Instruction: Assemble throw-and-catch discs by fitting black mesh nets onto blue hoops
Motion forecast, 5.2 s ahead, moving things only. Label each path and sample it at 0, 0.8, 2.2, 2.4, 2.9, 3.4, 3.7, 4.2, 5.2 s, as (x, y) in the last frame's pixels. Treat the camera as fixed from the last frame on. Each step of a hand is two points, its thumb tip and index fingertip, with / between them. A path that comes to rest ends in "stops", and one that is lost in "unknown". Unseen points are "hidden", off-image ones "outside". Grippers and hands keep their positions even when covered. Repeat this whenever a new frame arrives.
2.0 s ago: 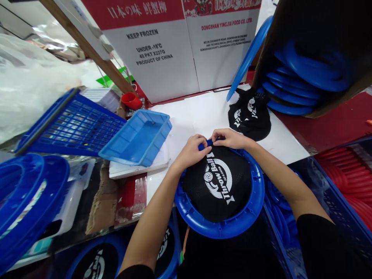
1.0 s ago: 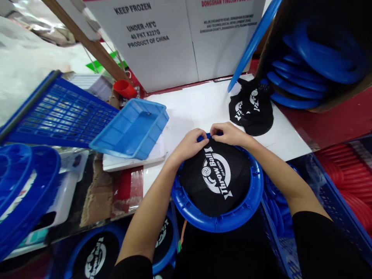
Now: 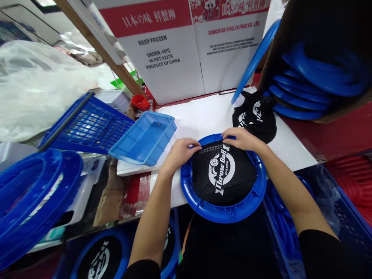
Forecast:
blue plastic hoop: (223, 178) (223, 176) (222, 176) (222, 177) (223, 179) (223, 183) (222, 183) (221, 186) (220, 186)
left hand: (201, 147)/(202, 149) (201, 144)/(202, 138) (198, 144)/(201, 143) (202, 142)/(205, 143) (214, 159)/(210, 150) (208, 147)/(208, 148) (206, 143)/(206, 147) (206, 144)/(206, 147) (204, 145)/(206, 147)
right hand: (222, 141)/(222, 143) (226, 137)/(227, 140) (225, 137)/(225, 140) (222, 138)/(218, 139) (221, 149)/(213, 146) (218, 142)/(219, 143) (218, 141)/(219, 143) (218, 142)/(218, 144) (212, 143)/(213, 145)

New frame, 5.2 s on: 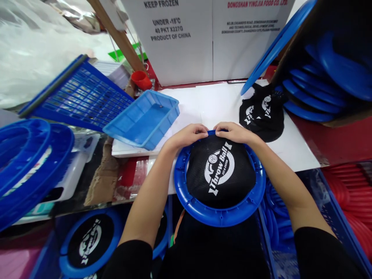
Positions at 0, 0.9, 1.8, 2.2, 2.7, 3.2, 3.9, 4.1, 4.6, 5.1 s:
black mesh net with Throw Ball logo: (220, 171) (220, 173) (217, 173) (219, 173) (220, 173) (222, 175) (223, 179) (222, 177) (220, 174) (220, 175)
left hand: (207, 135)/(209, 138) (213, 138)/(213, 141) (209, 139)/(210, 139) (211, 137)/(212, 140) (210, 138)/(211, 137) (216, 154)/(213, 146) (209, 146)/(205, 147) (208, 143)/(206, 144) (204, 139)/(205, 141) (202, 139)/(205, 139)
right hand: (216, 134)/(216, 136) (215, 136)/(215, 139) (233, 138)/(236, 142) (217, 136)/(217, 139) (217, 135)/(220, 138) (226, 130)/(227, 132) (225, 149)/(224, 146) (223, 149)/(222, 148) (223, 138)/(225, 138) (223, 136)/(224, 138)

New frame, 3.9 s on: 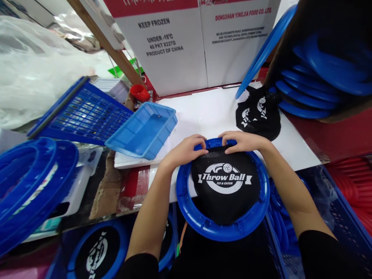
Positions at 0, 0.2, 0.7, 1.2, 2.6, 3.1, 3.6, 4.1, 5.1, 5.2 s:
blue plastic hoop: (223, 189) (222, 188) (219, 185) stops
black mesh net with Throw Ball logo: (224, 183) (223, 181) (220, 178) stops
left hand: (208, 151)/(204, 152) (207, 148)/(205, 149) (203, 144)/(204, 146) (201, 145)/(204, 144) (199, 146)/(207, 151) (204, 143)/(209, 147) (226, 142)/(229, 144) (223, 143)/(229, 144) (206, 152)/(202, 147) (205, 154)/(201, 149)
right hand: (224, 153)/(223, 150) (222, 153)/(221, 151) (221, 142)/(223, 142) (221, 140)/(222, 141) (220, 141)/(221, 142) (219, 140)/(218, 142) (231, 143)/(231, 145) (232, 140)/(229, 142) (233, 141)/(234, 144) (234, 138)/(234, 141)

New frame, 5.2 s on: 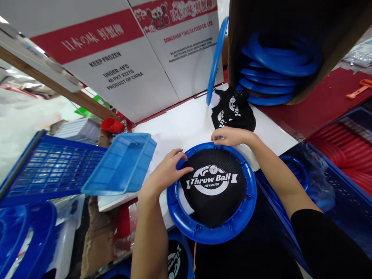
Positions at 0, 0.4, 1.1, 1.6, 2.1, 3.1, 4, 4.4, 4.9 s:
blue plastic hoop: (212, 193) (212, 192) (214, 191) (214, 189) (214, 189) (214, 189) (213, 175) (206, 186) (210, 187)
black mesh net with Throw Ball logo: (213, 184) (213, 184) (216, 183) (215, 180) (216, 182) (216, 181) (215, 168) (204, 181) (208, 182)
left hand: (191, 167)/(187, 162) (190, 163)/(187, 159) (195, 153)/(196, 156) (193, 150)/(193, 146) (192, 150)/(193, 152) (190, 151)/(193, 153) (191, 155)/(187, 159) (198, 166)/(190, 163) (203, 169)/(198, 168)
right hand: (215, 142)/(216, 145) (210, 146)/(205, 145) (203, 150)/(204, 151) (202, 145)/(204, 147) (204, 146)/(205, 148) (200, 147)/(198, 149) (211, 135)/(209, 138) (217, 147)/(221, 147) (202, 158)/(204, 156)

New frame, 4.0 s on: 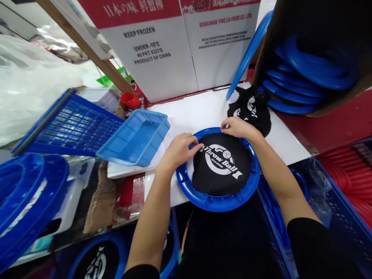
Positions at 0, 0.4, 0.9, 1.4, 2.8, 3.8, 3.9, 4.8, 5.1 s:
blue plastic hoop: (218, 170) (210, 178) (213, 179) (217, 160) (212, 160) (214, 162) (214, 162) (211, 164) (210, 164)
black mesh net with Throw Ball logo: (221, 164) (209, 173) (212, 175) (217, 158) (213, 157) (215, 159) (215, 159) (212, 158) (211, 159)
left hand: (202, 145)/(197, 148) (205, 157)/(198, 153) (210, 161)/(205, 159) (194, 147)/(191, 148) (188, 136)/(189, 137) (192, 146)/(191, 147) (188, 145)/(189, 146) (184, 140)/(186, 139) (183, 140)/(185, 140)
right hand: (223, 131)/(220, 132) (228, 143)/(231, 143) (211, 151)/(213, 149) (221, 133)/(223, 132) (222, 126)/(222, 129) (214, 133)/(211, 132) (215, 135)/(212, 135) (215, 127)/(215, 129) (214, 127)/(214, 129)

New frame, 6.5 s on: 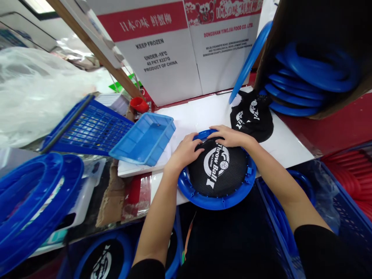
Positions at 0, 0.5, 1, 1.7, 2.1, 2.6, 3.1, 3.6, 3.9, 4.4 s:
blue plastic hoop: (216, 170) (217, 176) (216, 175) (214, 177) stops
left hand: (203, 148)/(203, 146) (198, 142)/(201, 143) (197, 140)/(200, 141) (196, 141)/(199, 141) (195, 142)/(199, 142) (196, 142)/(198, 142) (202, 143)/(205, 144) (202, 140)/(204, 141) (203, 139)/(201, 136) (202, 141)/(203, 139)
right hand: (216, 140)/(206, 140) (215, 136)/(215, 139) (215, 135)/(216, 138) (214, 137)/(214, 139) (215, 137)/(215, 139) (213, 137)/(214, 140) (207, 140)/(208, 142) (207, 137)/(208, 138) (207, 138)/(207, 140) (211, 139)/(211, 141)

